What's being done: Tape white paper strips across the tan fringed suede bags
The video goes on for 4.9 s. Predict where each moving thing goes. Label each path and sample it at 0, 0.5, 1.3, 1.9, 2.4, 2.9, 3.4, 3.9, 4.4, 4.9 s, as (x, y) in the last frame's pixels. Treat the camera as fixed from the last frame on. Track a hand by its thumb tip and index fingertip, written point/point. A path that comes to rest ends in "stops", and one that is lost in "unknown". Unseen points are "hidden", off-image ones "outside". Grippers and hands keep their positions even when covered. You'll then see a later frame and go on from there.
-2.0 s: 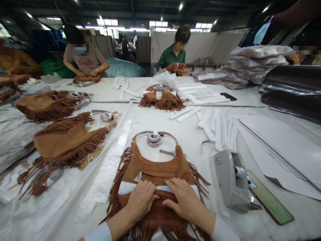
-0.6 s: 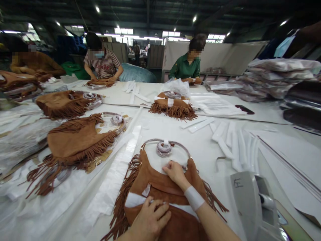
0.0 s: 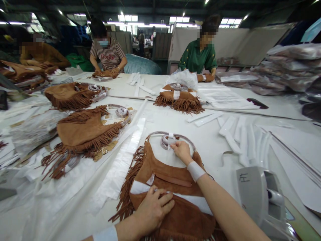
tan fringed suede bag: (170, 191) (167, 194) (170, 195) (167, 193) (166, 195) (169, 199) (168, 195) (169, 194) (170, 189) (170, 188)
translucent white paper strip: (171, 149) (169, 167) (170, 184) (168, 180) (168, 190) (168, 192) (167, 195) (168, 195) (169, 189) (170, 188)
left hand: (168, 210)/(174, 201) (168, 210)/(174, 203) (164, 210)/(171, 205) (162, 219)/(170, 206) (164, 237)/(170, 211) (154, 232)/(169, 213) (156, 236)/(169, 213) (155, 240)/(168, 223) (163, 215)/(166, 203) (164, 207)/(167, 205)
right hand: (171, 145)/(172, 148) (171, 167)/(169, 170) (175, 212)/(169, 208) (171, 190)/(169, 177) outside outside outside (176, 222)/(169, 221) (174, 203)/(172, 208) (172, 196)/(175, 202)

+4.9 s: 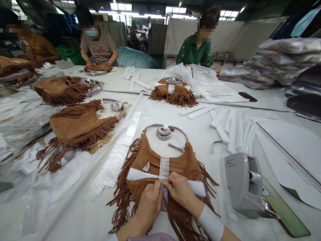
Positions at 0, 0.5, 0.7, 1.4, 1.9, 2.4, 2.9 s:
tan fringed suede bag: (165, 174) (164, 176) (165, 175) (161, 181) (161, 180) (161, 181) (164, 176)
piece of clear tape: hidden hidden hidden hidden (277, 230) (261, 233) (176, 205)
left hand: (159, 191)/(162, 189) (166, 214)/(167, 191) (165, 212)/(167, 191) (167, 214)/(169, 198) (166, 214)/(169, 198) (169, 216)/(169, 196) (167, 213)/(166, 191)
right hand: (166, 181)/(168, 186) (166, 181)/(169, 185) (166, 180)/(168, 182) (273, 204)/(264, 207) (282, 234)/(277, 234) (268, 240)/outside (179, 208)/(181, 215)

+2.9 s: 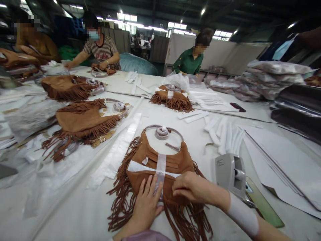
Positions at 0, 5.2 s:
tan fringed suede bag: (160, 171) (178, 91)
tan fringed suede bag: (83, 120) (91, 112)
translucent white paper strip: (160, 169) (176, 87)
left hand: (162, 204)/(162, 183) (135, 98)/(133, 97)

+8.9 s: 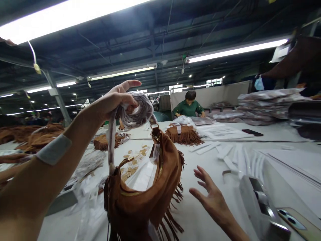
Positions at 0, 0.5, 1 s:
tan fringed suede bag: (145, 201) (152, 202) (157, 211)
left hand: (135, 104)/(142, 85) (143, 115)/(157, 94) (140, 128)/(148, 115)
right hand: (191, 186)/(198, 166) (183, 187)/(177, 164) (183, 184)/(180, 187)

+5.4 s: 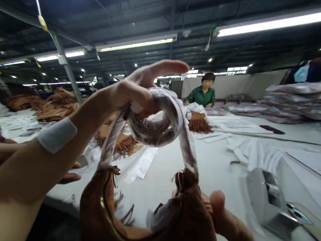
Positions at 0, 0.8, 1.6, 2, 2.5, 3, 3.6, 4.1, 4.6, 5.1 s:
tan fringed suede bag: (155, 231) (171, 184) (176, 173) (176, 170) (173, 173) (175, 174) (176, 169) stops
left hand: (157, 100)/(179, 74) (176, 140)/(178, 133) (180, 140)/(179, 136) (164, 137)/(163, 135) (147, 184)/(144, 170) (159, 177)/(154, 169) (146, 181)/(148, 179) (161, 196)/(169, 190) (169, 201)/(174, 192) (170, 204)/(175, 195)

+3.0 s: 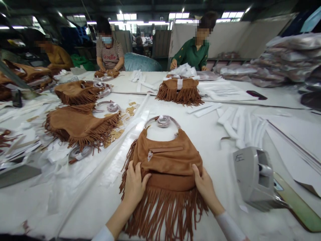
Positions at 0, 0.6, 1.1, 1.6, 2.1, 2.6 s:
tan fringed suede bag: (166, 166) (166, 160) stops
left hand: (146, 171)/(140, 161) (130, 179)/(133, 174) (150, 199)/(159, 191) (160, 199)/(165, 189) (160, 200)/(166, 188) (157, 195)/(160, 191)
right hand: (193, 164)/(192, 165) (205, 187)/(199, 183) (190, 219)/(174, 204) (179, 209)/(164, 196) (180, 196)/(174, 200) (202, 202)/(194, 202)

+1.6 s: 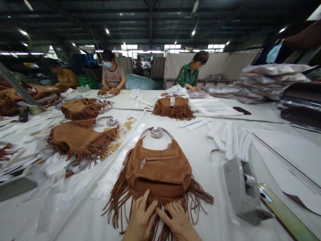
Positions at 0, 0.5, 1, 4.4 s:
left hand: (152, 212)/(157, 201) (152, 213)/(158, 201) (148, 206)/(152, 202) (120, 142)/(122, 144)
right hand: (170, 222)/(156, 208) (171, 208)/(166, 213) (192, 212)/(184, 212) unknown

